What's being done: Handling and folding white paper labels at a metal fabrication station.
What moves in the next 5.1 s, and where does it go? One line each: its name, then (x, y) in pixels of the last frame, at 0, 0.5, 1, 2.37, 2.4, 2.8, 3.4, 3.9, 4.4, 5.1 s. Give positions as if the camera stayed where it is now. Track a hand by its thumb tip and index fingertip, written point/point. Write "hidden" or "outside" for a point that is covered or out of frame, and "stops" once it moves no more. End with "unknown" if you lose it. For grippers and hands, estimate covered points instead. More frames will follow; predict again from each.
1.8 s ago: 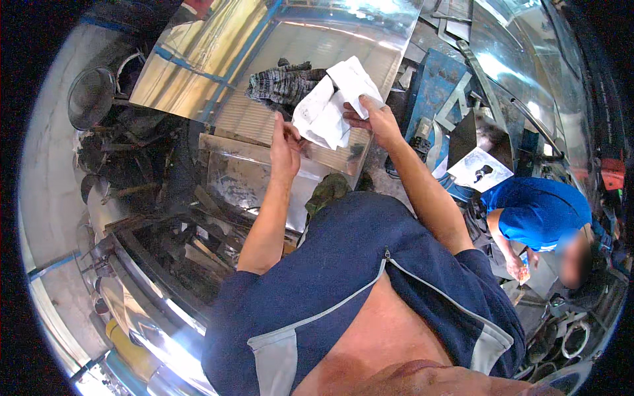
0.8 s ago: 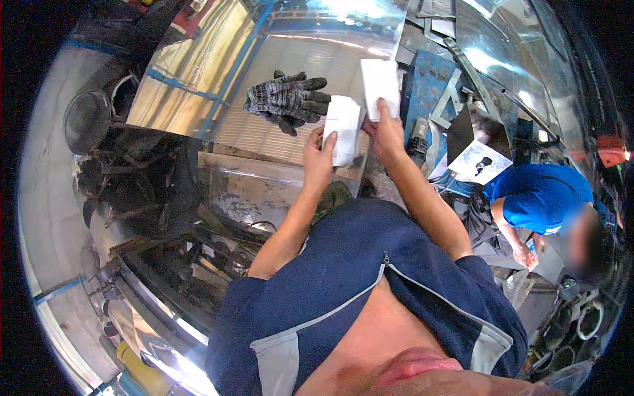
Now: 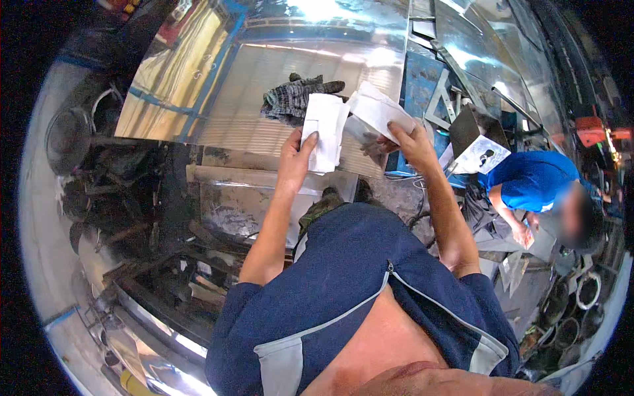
folded white paper sheets: (325, 131) (315, 133) (338, 154) (345, 176) (346, 175) (351, 158) (350, 161) (349, 157) (346, 161) (344, 161)
folded white paper sheets: (380, 112) (385, 121) (376, 152) hidden hidden hidden hidden hidden hidden hidden
left hand: (313, 136)/(315, 131) (305, 136)/(306, 132) (323, 154)/(324, 147) (335, 167)/(341, 157) (336, 167)/(343, 154) (335, 162)/(337, 155) (335, 166)/(338, 159) (334, 162)/(338, 158) (330, 163)/(334, 159) (330, 159)/(337, 144)
right hand: (392, 122)/(384, 123) (401, 131)/(396, 127) (366, 162)/(359, 157) (357, 182)/(351, 176) (357, 182)/(352, 175) (371, 172)/(366, 169) (369, 175)/(364, 173) (368, 166)/(364, 167) (363, 170)/(360, 167) (367, 165)/(360, 159)

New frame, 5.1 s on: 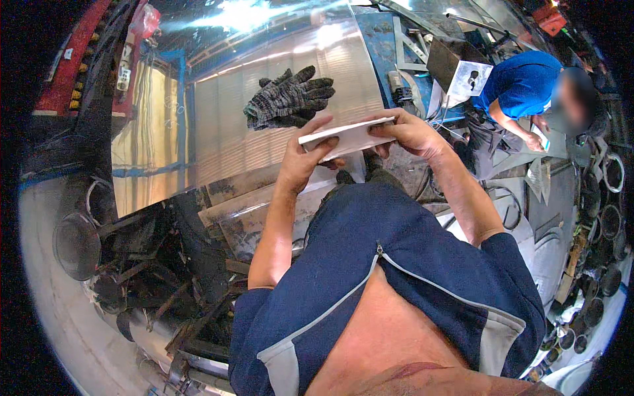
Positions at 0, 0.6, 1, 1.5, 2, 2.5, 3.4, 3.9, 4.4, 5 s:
folded white paper sheets: (348, 137) (338, 128) (335, 140) (336, 136) (344, 144) (346, 150) (338, 155) (338, 141) (349, 147) (348, 135)
left hand: (335, 141)/(334, 125) (315, 141)/(315, 123) (312, 139)/(314, 130) (309, 139)/(303, 129) (322, 153)/(326, 140) (309, 167)/(331, 152) (337, 153)/(336, 151) (327, 143)/(324, 136) (337, 149)/(335, 139) (327, 141)/(329, 131)
right hand: (372, 131)/(362, 128) (366, 134)/(355, 121) (367, 136)/(340, 122) (365, 120)/(357, 119) (366, 133)/(353, 127) (359, 137)/(358, 139) (350, 152)/(348, 146) (359, 135)/(358, 134) (375, 140)/(367, 135) (375, 149)/(368, 133)

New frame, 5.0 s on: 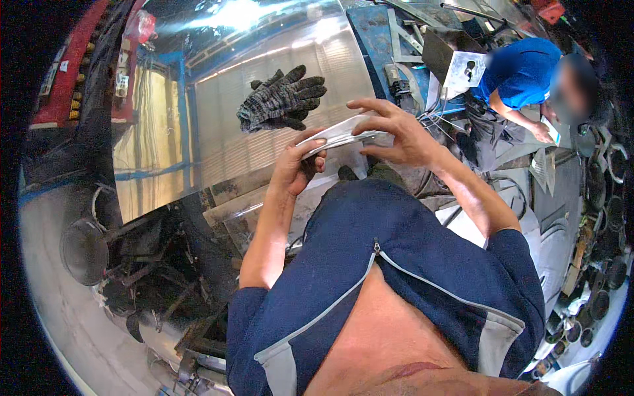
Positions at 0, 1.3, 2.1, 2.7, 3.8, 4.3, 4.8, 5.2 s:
folded white paper sheets: (340, 135) (338, 135) (331, 140) (326, 139) (325, 139) (331, 144) (325, 146) (333, 155)
left hand: (319, 141)/(322, 131) (324, 149)/(322, 136) (324, 151)/(322, 153) (316, 152)/(311, 151) (317, 153)/(312, 151) (318, 159)/(313, 155) (310, 153)/(304, 138) (327, 165)/(328, 161)
right hand: (368, 148)/(360, 132) (359, 132)/(363, 130) (355, 139)/(360, 134) (348, 136)/(360, 133) (348, 139)/(358, 133) (347, 146)/(347, 142) (345, 145)/(349, 146) (357, 155)/(355, 150)

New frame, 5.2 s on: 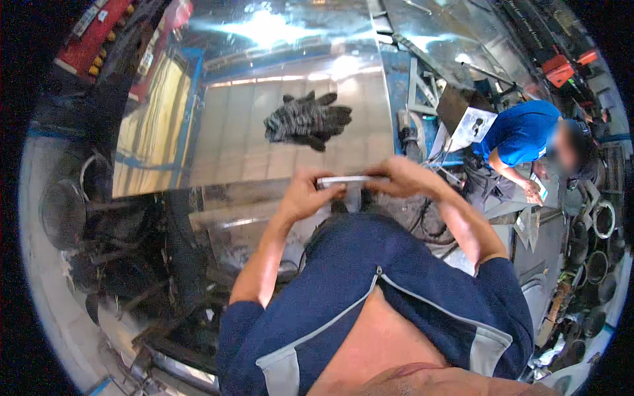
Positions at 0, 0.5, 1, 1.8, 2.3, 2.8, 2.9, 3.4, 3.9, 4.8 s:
folded white paper sheets: (349, 180) (343, 186) (367, 170) (401, 151) (391, 152) (407, 145) (408, 142) (424, 132) (434, 129) (429, 133)
left hand: (343, 188)/(342, 185) (345, 193)/(346, 190) (354, 176)/(357, 175) (388, 152)/(389, 146) (370, 156)/(373, 150) (393, 150)/(391, 146) (396, 149)/(392, 146) (409, 130)/(404, 131) (417, 126)/(412, 126) (417, 129)/(412, 127)
right hand: (371, 185)/(368, 180) (359, 193)/(359, 191) (395, 172)/(380, 169) (423, 153)/(413, 143) (413, 159)/(413, 151) (424, 149)/(422, 145) (429, 146)/(425, 142) (440, 138)/(434, 135) (451, 134)/(446, 128) (447, 133)/(441, 132)

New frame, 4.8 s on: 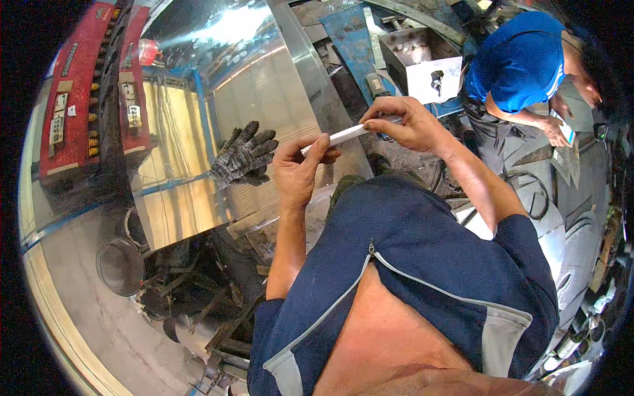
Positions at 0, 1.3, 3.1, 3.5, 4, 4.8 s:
folded white paper sheets: (345, 135) (316, 134) (352, 137) (349, 128) (344, 124) (382, 117)
left hand: (325, 140)/(324, 136) (329, 133)/(330, 123) (338, 164)/(346, 164) (340, 156)/(346, 150) (338, 152)/(345, 151) (347, 157)/(350, 152)
right hand: (368, 126)/(366, 124) (344, 140)/(343, 145) (353, 125)/(346, 137) (351, 126)/(342, 133) (345, 130)/(339, 135) (400, 97)/(392, 105)

